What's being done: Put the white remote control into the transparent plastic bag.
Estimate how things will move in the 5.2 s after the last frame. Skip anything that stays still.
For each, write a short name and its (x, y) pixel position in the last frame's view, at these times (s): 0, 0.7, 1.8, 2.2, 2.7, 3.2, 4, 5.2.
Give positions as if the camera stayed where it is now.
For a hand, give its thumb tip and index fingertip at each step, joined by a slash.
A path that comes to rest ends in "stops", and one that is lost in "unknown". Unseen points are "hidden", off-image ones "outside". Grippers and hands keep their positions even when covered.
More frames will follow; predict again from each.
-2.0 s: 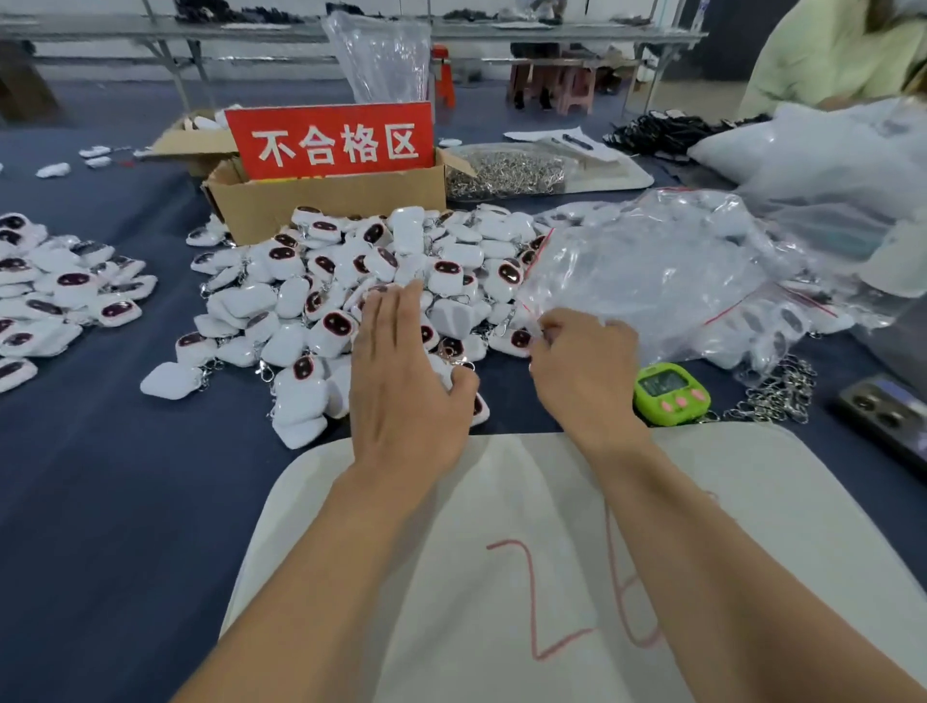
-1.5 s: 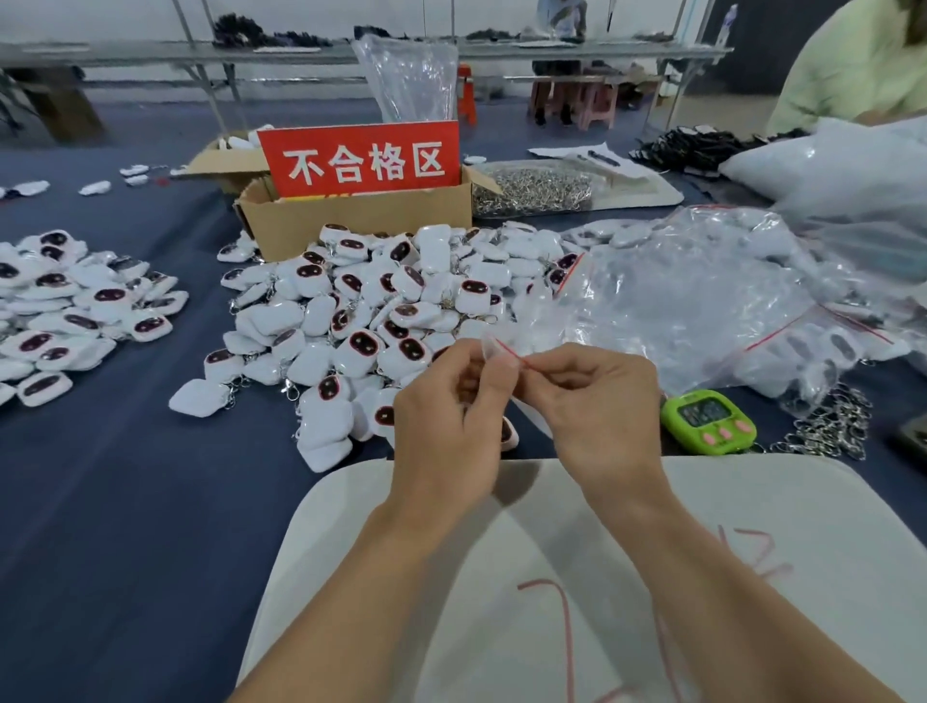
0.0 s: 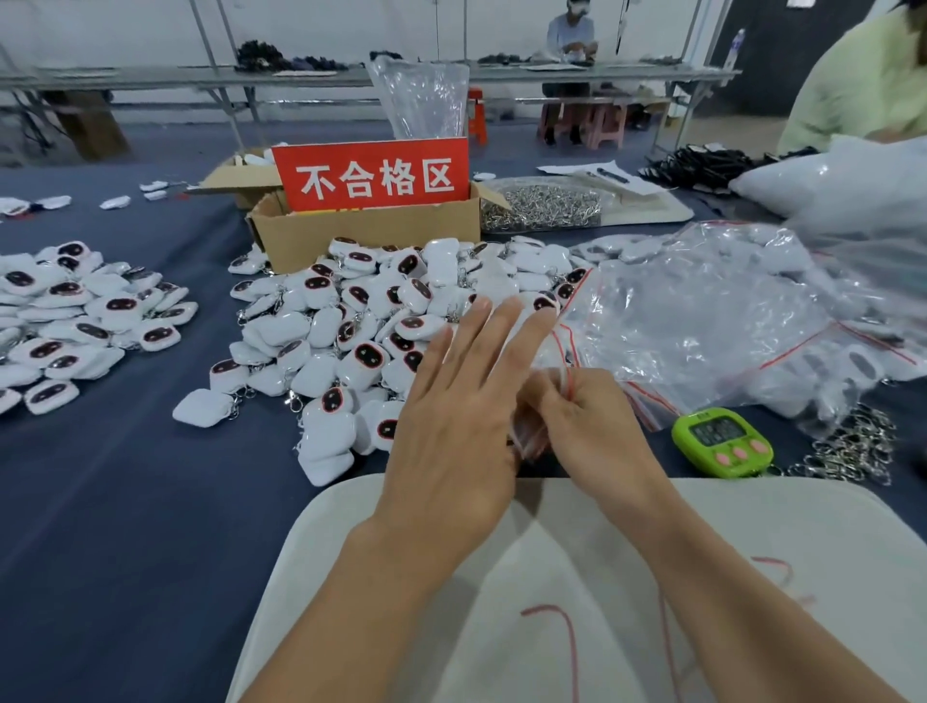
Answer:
small transparent zip bag: (553, 370) (375, 295) (401, 398) (389, 400) stops
white keychain remote control: hidden (491, 452) (544, 410) (535, 412) (521, 407) (531, 409) (531, 408) (548, 400)
left hand: (494, 425)/(536, 302) (408, 380)/(449, 315) (506, 416)/(508, 340) (513, 394)/(531, 369) (513, 395)/(519, 380) (520, 398)/(518, 384) (523, 406)/(517, 388) (538, 397)/(539, 366)
right hand: (521, 378)/(522, 428) (498, 453)/(487, 435) (536, 429)/(540, 393) (540, 415)/(518, 382) (533, 421)/(517, 376) (538, 436)/(527, 374) (554, 412)/(544, 396) (568, 373)/(556, 404)

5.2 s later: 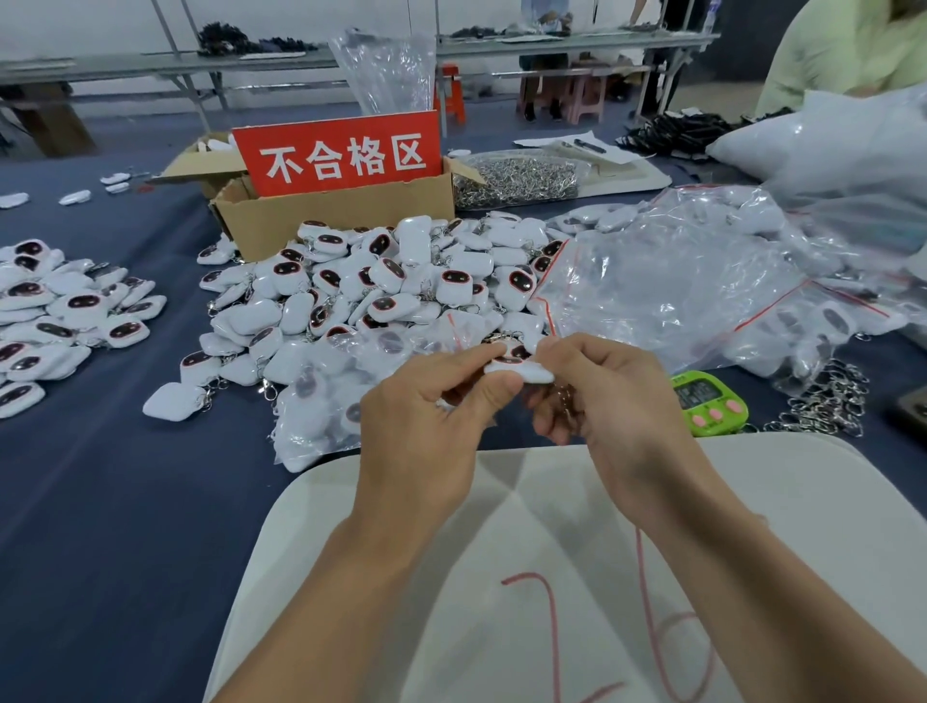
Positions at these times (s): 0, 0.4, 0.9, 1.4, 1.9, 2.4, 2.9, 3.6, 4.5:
small transparent zip bag: (355, 377) (355, 377) (355, 377) (355, 377) (355, 377) (354, 375) (421, 337) (317, 292) (335, 402)
white keychain remote control: (519, 371) (508, 358) (486, 355) (498, 361) (516, 357) (505, 378) (510, 368) hidden (337, 453)
white keychain remote control: hidden hidden hidden hidden hidden hidden hidden (561, 387) (519, 372)
left hand: (508, 368)/(508, 337) (498, 361)/(501, 352) (489, 359)/(492, 340) (475, 349)/(486, 349) (475, 371)/(457, 325) (470, 388)/(449, 330) (495, 385)/(509, 319) (237, 295)/(253, 242) (526, 386)/(521, 327)
right hand: (540, 344)/(527, 375) (515, 375)/(500, 372) (512, 404)/(496, 331) (518, 363)/(485, 389) (537, 351)/(510, 374) (521, 363)/(501, 378) (518, 394)/(505, 370) (543, 405)/(514, 363) (539, 348)/(509, 351)

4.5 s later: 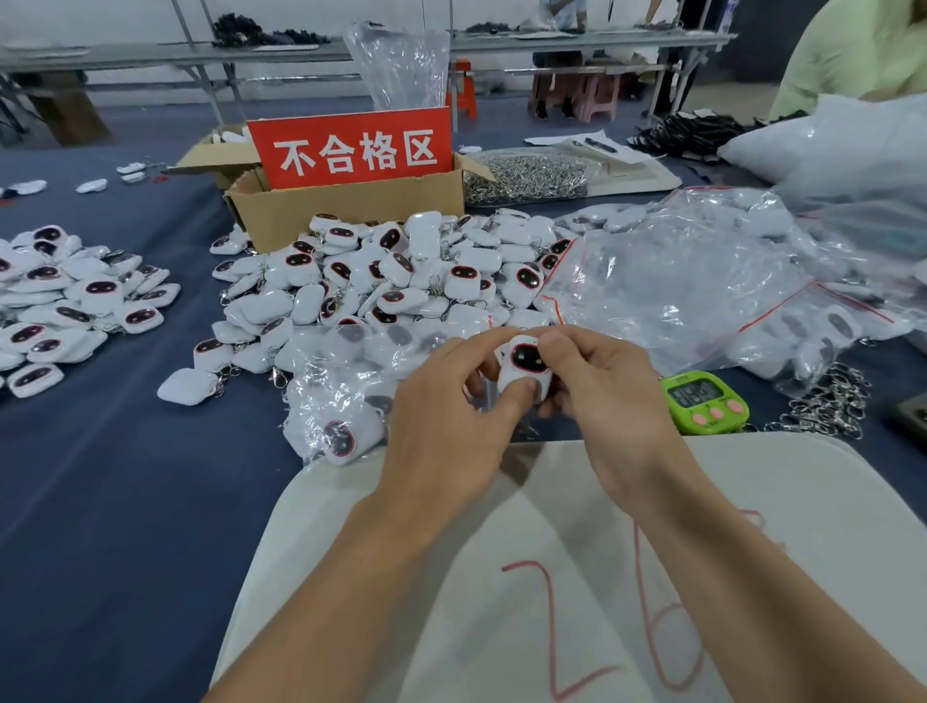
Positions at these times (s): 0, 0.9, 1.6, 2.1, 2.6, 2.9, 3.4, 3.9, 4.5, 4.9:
white keychain remote control: (524, 367) (507, 378) (503, 383) (505, 385) (510, 373) (513, 375) (513, 362) (508, 363) (518, 370) (503, 360)
left hand: (530, 380)/(527, 322) (489, 365)/(519, 338) (488, 372)/(523, 355) (493, 373)/(522, 358) (491, 362)/(518, 342) (498, 366)/(526, 348) (505, 374)/(503, 323) (492, 376)/(501, 346) (521, 393)/(525, 336) (497, 343)/(491, 382)
right hand: (544, 344)/(515, 346) (513, 367)/(485, 364) (510, 374)/(485, 373) (510, 376)/(492, 378) (505, 390)/(493, 372) (509, 396)/(497, 371) (521, 371)/(525, 351) (522, 366)/(526, 342) (531, 367)/(522, 366) (518, 379)/(507, 387)

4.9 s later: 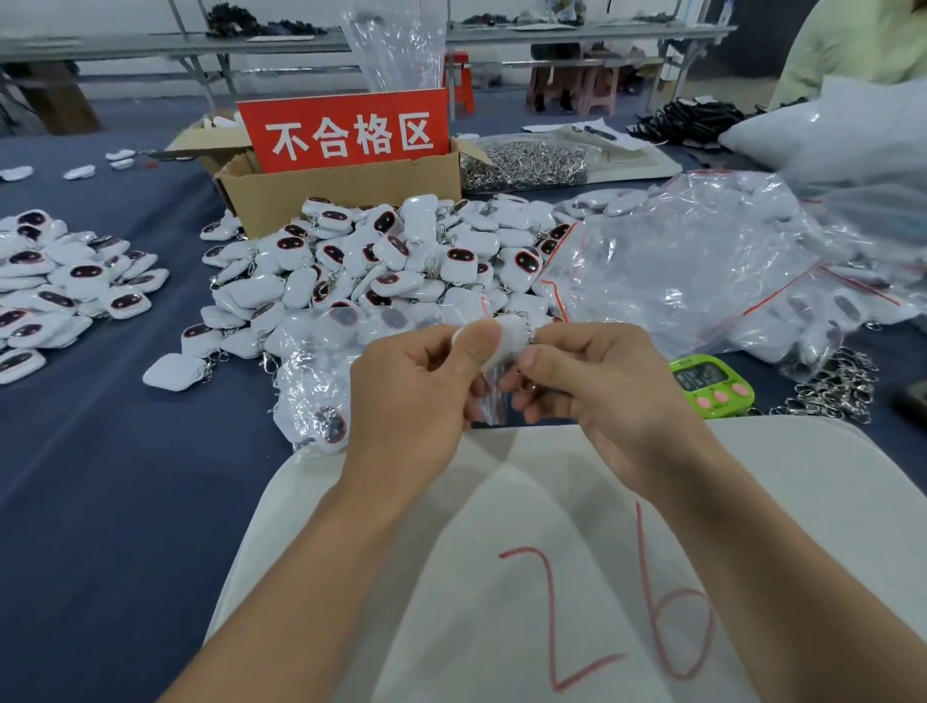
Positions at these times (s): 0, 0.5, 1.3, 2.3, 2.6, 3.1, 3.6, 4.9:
small transparent zip bag: (326, 370) (326, 370) (326, 370) (361, 403) (351, 397) (347, 395) (335, 431) (287, 301)
white keychain remote control: (333, 426) (333, 426) (333, 426) (358, 445) (349, 453) (342, 456) hidden hidden
white keychain remote control: (501, 339) (490, 361) (524, 351) (501, 340) (502, 341) (494, 329) hidden hidden
left hand: (494, 319)/(488, 363) (500, 364)/(510, 332) (510, 385)/(524, 319) (482, 360)/(486, 282) (477, 344)/(478, 276) (474, 359)/(502, 280) (460, 347)/(494, 264) (383, 286)/(409, 273)
right hand: (517, 360)/(505, 367) (510, 344)/(490, 367) (521, 369)/(531, 329) (515, 347)/(523, 334) (521, 346)/(521, 355) (504, 332)/(512, 376) (467, 402)/(439, 397) (546, 376)/(535, 331)

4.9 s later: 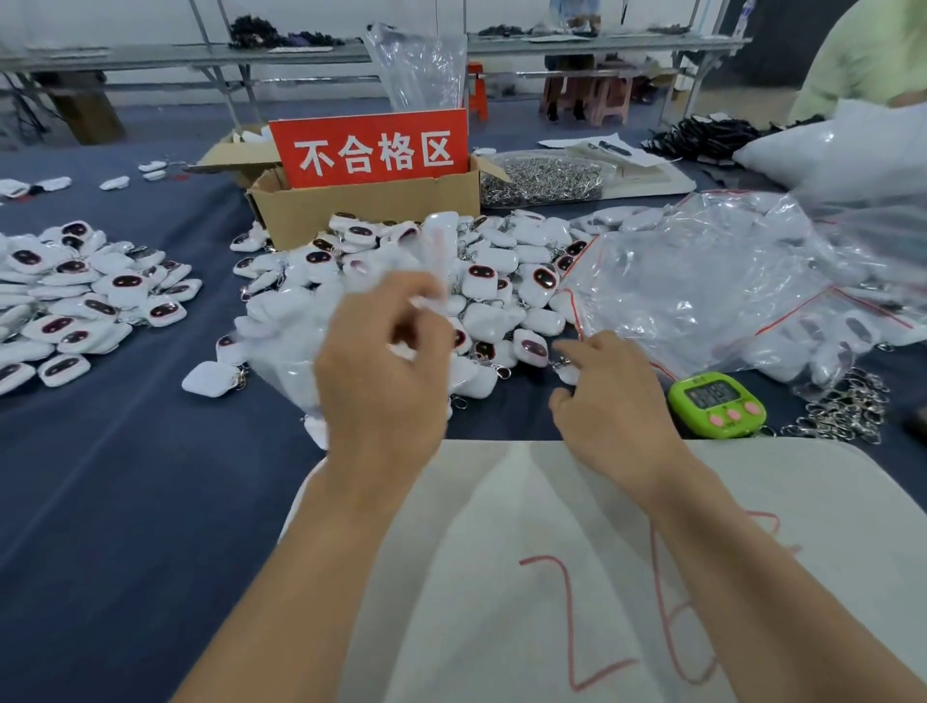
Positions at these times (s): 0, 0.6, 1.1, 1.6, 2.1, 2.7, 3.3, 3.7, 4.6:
small transparent zip bag: (326, 319) (382, 332) (376, 327) (384, 364) stops
white keychain remote control: (569, 373) (593, 383) (575, 371) (548, 365) (547, 373) (547, 398) (549, 396) (551, 391) (536, 385)
left hand: (417, 307)/(441, 295) (456, 355)/(456, 379) (415, 339)/(456, 327) (527, 369)/(540, 362) (516, 388)/(542, 353) (521, 388)/(541, 358) (520, 395)/(540, 357) (521, 385)/(538, 350) (513, 370)/(537, 340)
right hand: (564, 390)/(553, 346) (583, 396)/(582, 375) (551, 365)/(556, 353) (544, 366)/(550, 359) (545, 386)/(518, 365) (540, 389)/(522, 375) (540, 380)/(518, 372) (544, 370)/(517, 365) (542, 368)/(516, 362)

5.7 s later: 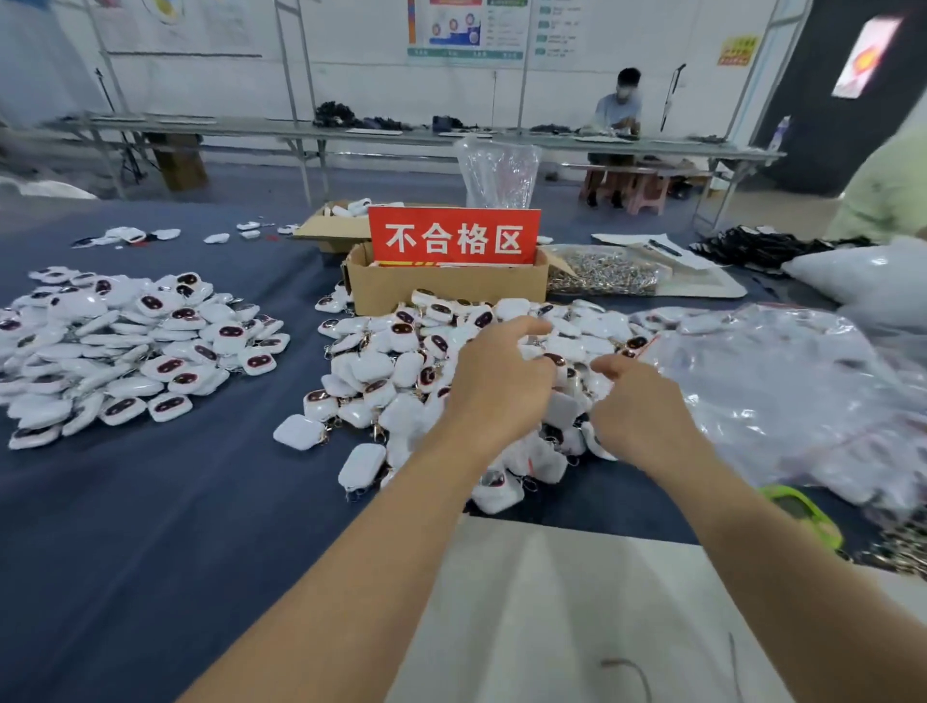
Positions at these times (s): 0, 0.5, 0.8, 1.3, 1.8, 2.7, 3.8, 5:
white keychain remote control: (598, 438) (627, 460) (627, 478) (623, 471) (615, 480) (610, 483) (626, 468) (628, 459)
left hand: (541, 358)/(555, 315) (609, 474)/(598, 419) (611, 483)/(609, 488) (613, 479)/(597, 516) (586, 453)/(603, 475) (605, 461)/(605, 473) (603, 478)/(626, 458) (576, 437)/(556, 399)
right hand: (591, 408)/(589, 366) (639, 465)/(619, 450) (628, 507)/(614, 451) (629, 467)/(612, 447) (626, 469)/(608, 460) (621, 477)/(602, 460) (636, 473)/(637, 445) (631, 453)/(638, 453)

